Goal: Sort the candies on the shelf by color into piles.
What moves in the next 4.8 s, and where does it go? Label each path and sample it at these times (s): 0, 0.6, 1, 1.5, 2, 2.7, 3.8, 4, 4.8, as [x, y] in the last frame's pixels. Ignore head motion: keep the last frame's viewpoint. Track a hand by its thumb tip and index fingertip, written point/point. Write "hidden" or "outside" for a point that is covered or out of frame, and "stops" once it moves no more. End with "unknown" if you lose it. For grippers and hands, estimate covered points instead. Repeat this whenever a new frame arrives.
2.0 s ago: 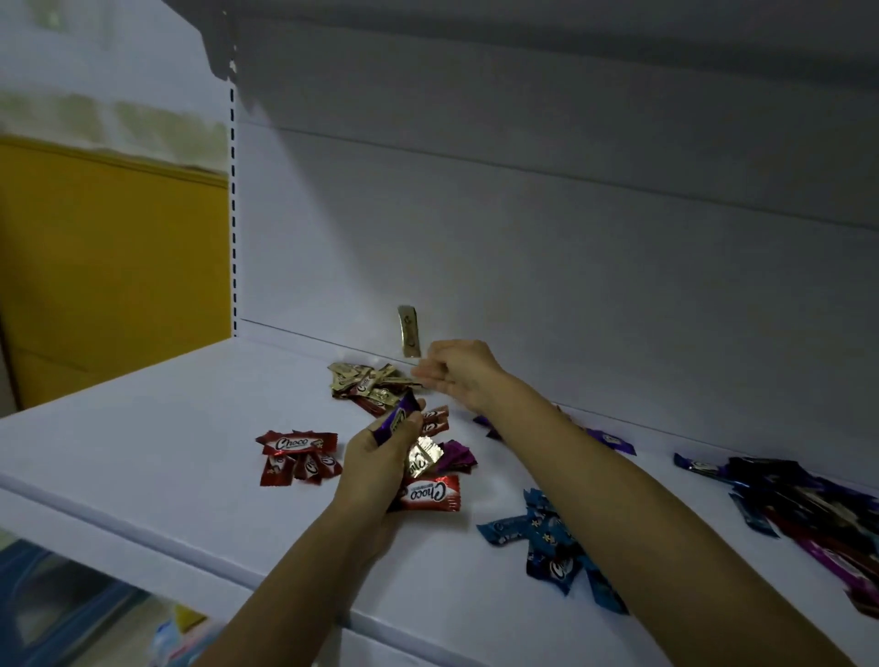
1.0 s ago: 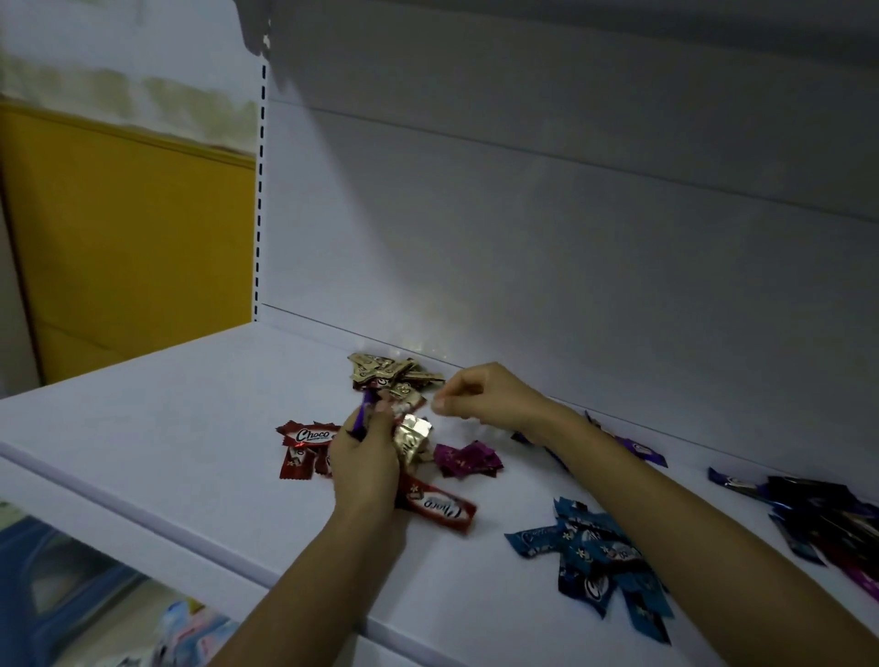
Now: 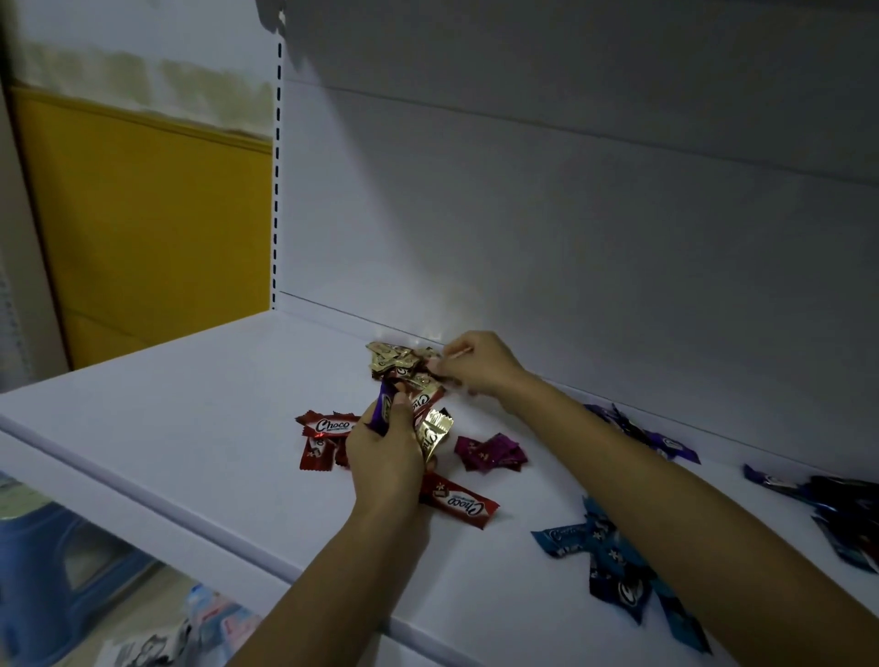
bunch of mixed candies: [424, 426] [425, 422] [329, 438] [492, 474] [528, 484] [522, 482] [429, 438] [425, 434] hidden
red Choco candy: [461, 502] [477, 464] [388, 407] [367, 419] [367, 419] [367, 419] hidden hidden hidden
purple candy: [383, 407] [384, 388] [290, 392] [468, 428] hidden hidden hidden hidden hidden
gold and brown candy: hidden hidden hidden hidden [562, 486] [516, 418] [442, 353] hidden hidden
gold candy: hidden hidden hidden hidden hidden [529, 502] [432, 432] [426, 430] [469, 345]
left hand: [400, 389]/[421, 404] [403, 374]/[423, 385] [326, 378]/[350, 370] [510, 435]/[518, 452] [565, 466]/[545, 452] [531, 426]/[538, 439] [415, 399]/[435, 395] [408, 396]/[423, 392] [434, 413]/[442, 400]
right hand: [426, 365]/[436, 359] [488, 472]/[481, 469] [386, 407]/[386, 398] [477, 402]/[467, 407] [657, 427]/[653, 418] [533, 426]/[523, 428] [449, 335]/[457, 342] [417, 356]/[414, 379] [486, 346]/[479, 347]

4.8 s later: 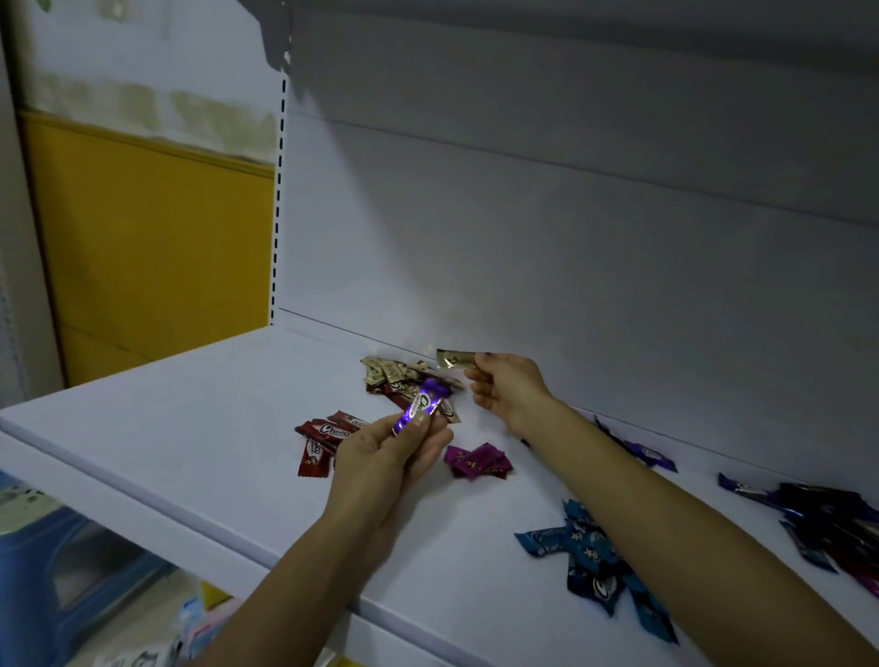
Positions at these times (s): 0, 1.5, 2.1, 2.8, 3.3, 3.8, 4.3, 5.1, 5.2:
bunch of mixed candies: hidden hidden outside outside outside [830, 511] [795, 497] [555, 406] [508, 417]
blue candy: hidden hidden hidden hidden hidden hidden outside [662, 466] hidden
gold and brown candy: hidden hidden hidden hidden hidden hidden [811, 476] [578, 379] [532, 387]
red Choco candy: hidden hidden hidden hidden hidden [857, 566] [836, 536] [587, 443] [536, 456]
blue Choco candy: hidden hidden hidden hidden hidden [816, 473] [768, 456] [537, 359] [488, 373]
left hand: [425, 422]/[432, 410] outside outside outside outside [833, 503]/[835, 498] [801, 485]/[797, 483] [567, 387]/[567, 389] [521, 400]/[518, 398]
right hand: [474, 360]/[468, 361] outside outside outside outside outside outside [649, 422]/[624, 433] [615, 431]/[591, 444]

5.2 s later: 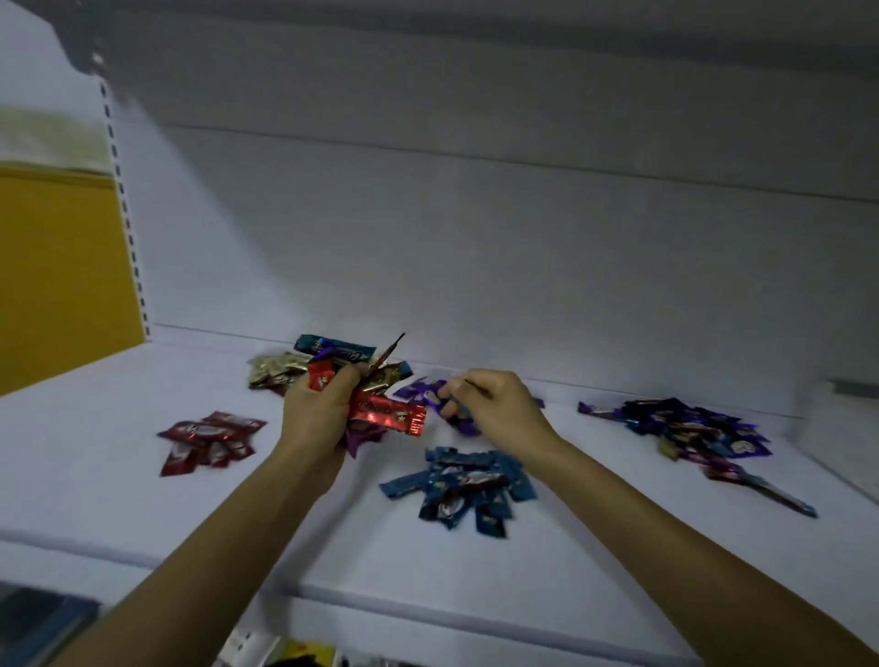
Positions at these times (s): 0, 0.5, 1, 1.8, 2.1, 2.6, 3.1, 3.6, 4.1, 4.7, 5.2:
bunch of mixed candies: [360, 385] [354, 420] [303, 397] [276, 407] [273, 405] [280, 408] [283, 408] [211, 374] [155, 386] [235, 396] [266, 398]
gold and brown candy: [386, 355] [382, 404] [383, 350] [311, 365] [311, 365] [311, 365] [311, 365] hidden hidden hidden hidden
blue candy: hidden hidden hidden hidden [366, 381] [447, 444] hidden hidden hidden hidden hidden
red Choco candy: [389, 414] [384, 463] [339, 434] [317, 439] [314, 439] [317, 443] [322, 449] [328, 381] hidden hidden hidden
gold candy: hidden hidden [330, 399] [304, 407] [302, 406] [306, 410] [311, 412] [250, 376] [193, 392] [285, 362] hidden
blue Choco candy: [334, 348] [334, 382] [285, 359] [251, 373] [248, 374] [257, 373] [261, 374] [190, 344] [135, 354] [211, 367] [238, 365]
blue Choco candy: hidden hidden hidden hidden hidden hidden hidden hidden hidden [264, 388] [294, 399]
blue Choco candy: hidden hidden hidden hidden hidden hidden hidden hidden hidden [260, 409] [288, 416]
left hand: [368, 368]/[367, 366] [355, 404]/[359, 398] [309, 373]/[308, 367] [283, 388]/[281, 388] [281, 389]/[276, 392] [290, 389]/[286, 392] [290, 393]/[288, 394] [226, 355]/[226, 362] [170, 369]/[169, 365] [240, 380]/[241, 373] [282, 379]/[283, 375]
right hand: [454, 380]/[439, 395] [378, 385]/[389, 403] [397, 343]/[391, 351] [324, 394]/[322, 402] [388, 368]/[384, 378] [468, 422]/[476, 434] [319, 404]/[339, 448] [334, 378]/[341, 398] [194, 356]/[209, 407] [311, 350]/[304, 374] [243, 361]/[239, 363]

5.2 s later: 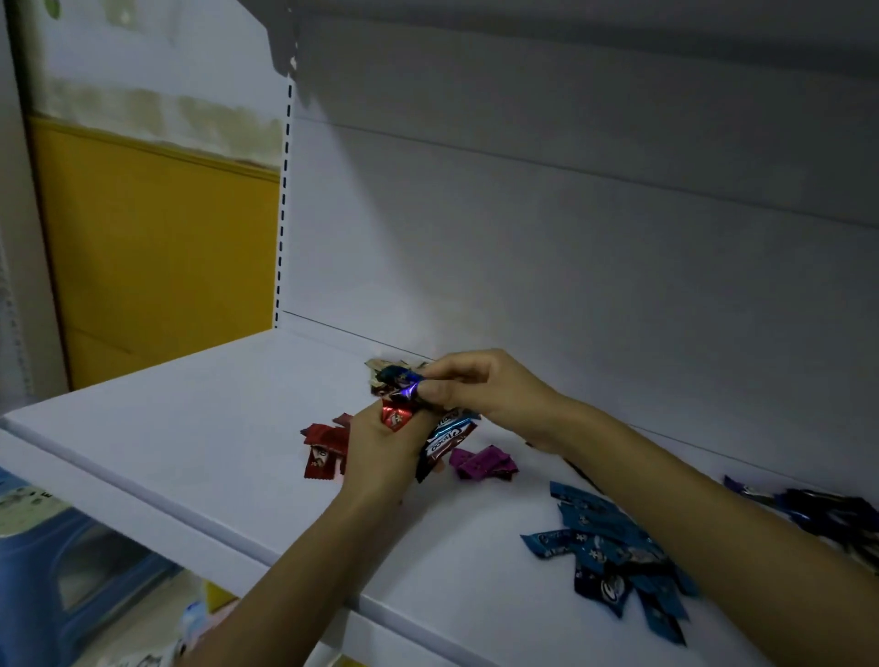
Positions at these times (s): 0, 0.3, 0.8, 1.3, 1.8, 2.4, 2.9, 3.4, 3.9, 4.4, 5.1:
bunch of mixed candies: [419, 417] [509, 438] [552, 479] [542, 481] [523, 458] [523, 475] [509, 462] [506, 472] [470, 446] [444, 442] [426, 479]
blue Choco candy: [402, 378] [558, 373] hidden hidden hidden hidden hidden hidden hidden hidden hidden
blue Choco candy: [453, 425] [547, 448] [598, 493] [639, 541] [643, 544] hidden hidden hidden hidden hidden hidden
blue Choco candy: [446, 443] [534, 471] [575, 521] [565, 503] [618, 495] [640, 538] [640, 538] [640, 538] [640, 538] [640, 538] hidden
purple candy: hidden [508, 411] [511, 416] [515, 422] [519, 428] [555, 412] hidden hidden hidden hidden hidden
gold and brown candy: hidden hidden hidden hidden [555, 471] [557, 477] [552, 461] [553, 463] [546, 413] hidden hidden
gold candy: hidden hidden hidden hidden hidden hidden hidden hidden [505, 420] [483, 407] hidden
magenta candy: hidden hidden hidden hidden hidden [479, 540] [481, 537] [479, 534] [469, 521] [459, 509] [443, 497]
left hand: [437, 400]/[440, 395] [531, 427]/[533, 406] [569, 474]/[596, 444] [552, 457]/[578, 438] [544, 439]/[553, 421] [559, 469]/[563, 442] [544, 459]/[544, 447] [536, 440]/[510, 405] [488, 421]/[495, 431] [460, 420]/[472, 424] [402, 410]/[423, 418]
right hand: [416, 378]/[405, 377] [561, 374]/[552, 380] [638, 461]/[611, 494] [642, 516]/[651, 524] [620, 477]/[624, 497] [558, 406]/[550, 407] [586, 417]/[572, 431] [541, 456]/[527, 445] [562, 407]/[550, 397] [491, 341]/[475, 373] [472, 402]/[467, 415]

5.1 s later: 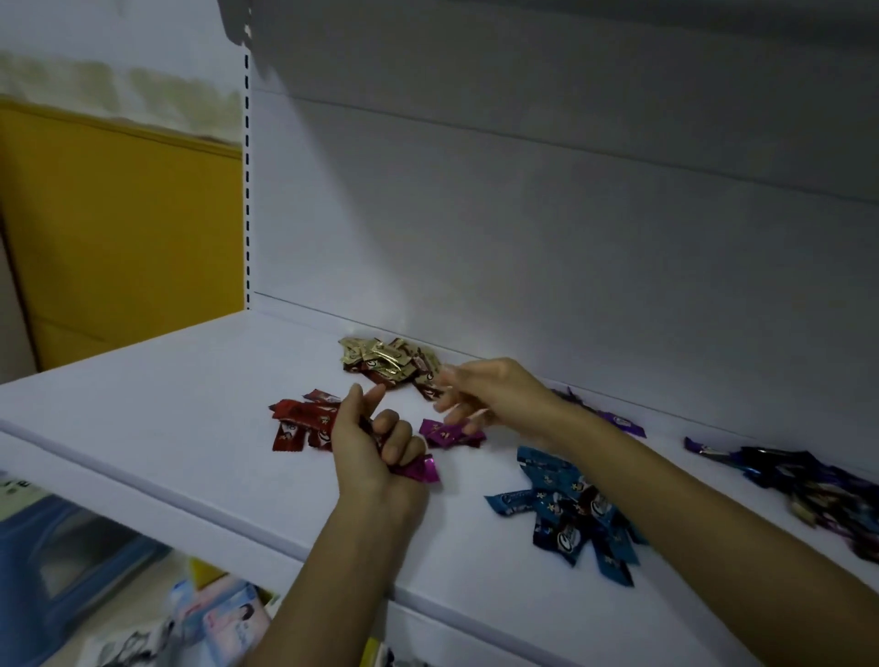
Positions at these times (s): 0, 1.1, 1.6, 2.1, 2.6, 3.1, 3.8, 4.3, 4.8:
bunch of mixed candies: [391, 447] [404, 405] [261, 388] hidden hidden hidden hidden hidden hidden
magenta candy: [416, 468] [448, 427] [448, 427] [448, 427] [448, 427] [448, 427] hidden hidden hidden
red Choco candy: hidden [440, 389] [358, 371] hidden hidden hidden hidden hidden hidden
bunch of mixed candies: hidden hidden hidden hidden hidden [830, 496] [825, 487] [856, 520] [856, 517]
left hand: [366, 381]/[387, 389] [431, 381]/[420, 378] [262, 370]/[278, 366] [309, 399]/[279, 364] [693, 487]/[681, 419] [824, 529]/[761, 478] outside/[797, 443] outside/[842, 492] outside/[851, 506]
right hand: [436, 372]/[433, 385] [484, 372]/[476, 390] [378, 370]/[378, 376] [363, 387]/[366, 394] [745, 506]/[744, 479] [864, 536]/outside outside outside [852, 477]/[870, 481]

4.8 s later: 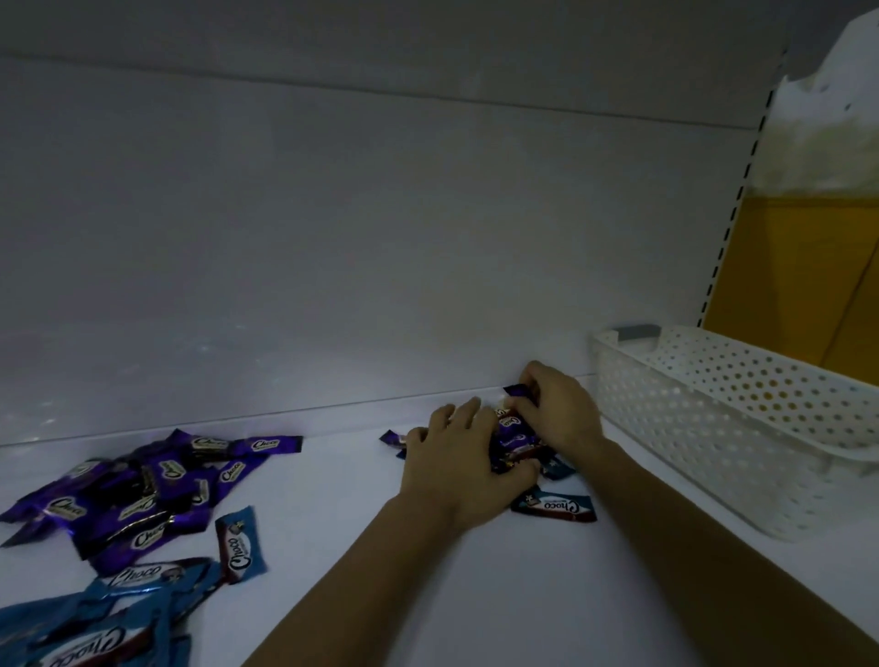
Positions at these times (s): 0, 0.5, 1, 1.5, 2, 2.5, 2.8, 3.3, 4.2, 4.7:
bunch of mixed candies: [511, 440] [527, 513] [558, 524] [532, 498] [425, 447] outside outside outside outside outside
blue Choco candy: hidden hidden hidden hidden [443, 439] [13, 537] outside hidden hidden hidden
magenta Choco candy: hidden hidden hidden hidden [423, 522] outside outside outside outside outside
left hand: [534, 461]/[501, 434] [550, 569]/[504, 519] [607, 612]/[551, 468] [534, 476]/[525, 433] [432, 399]/[430, 444] outside outside outside outside outside
right hand: [511, 394]/[524, 392] [538, 471]/[541, 467] [569, 433]/[566, 455] [588, 421]/[571, 453] [547, 421]/[544, 444] outside/[19, 527] outside outside outside outside

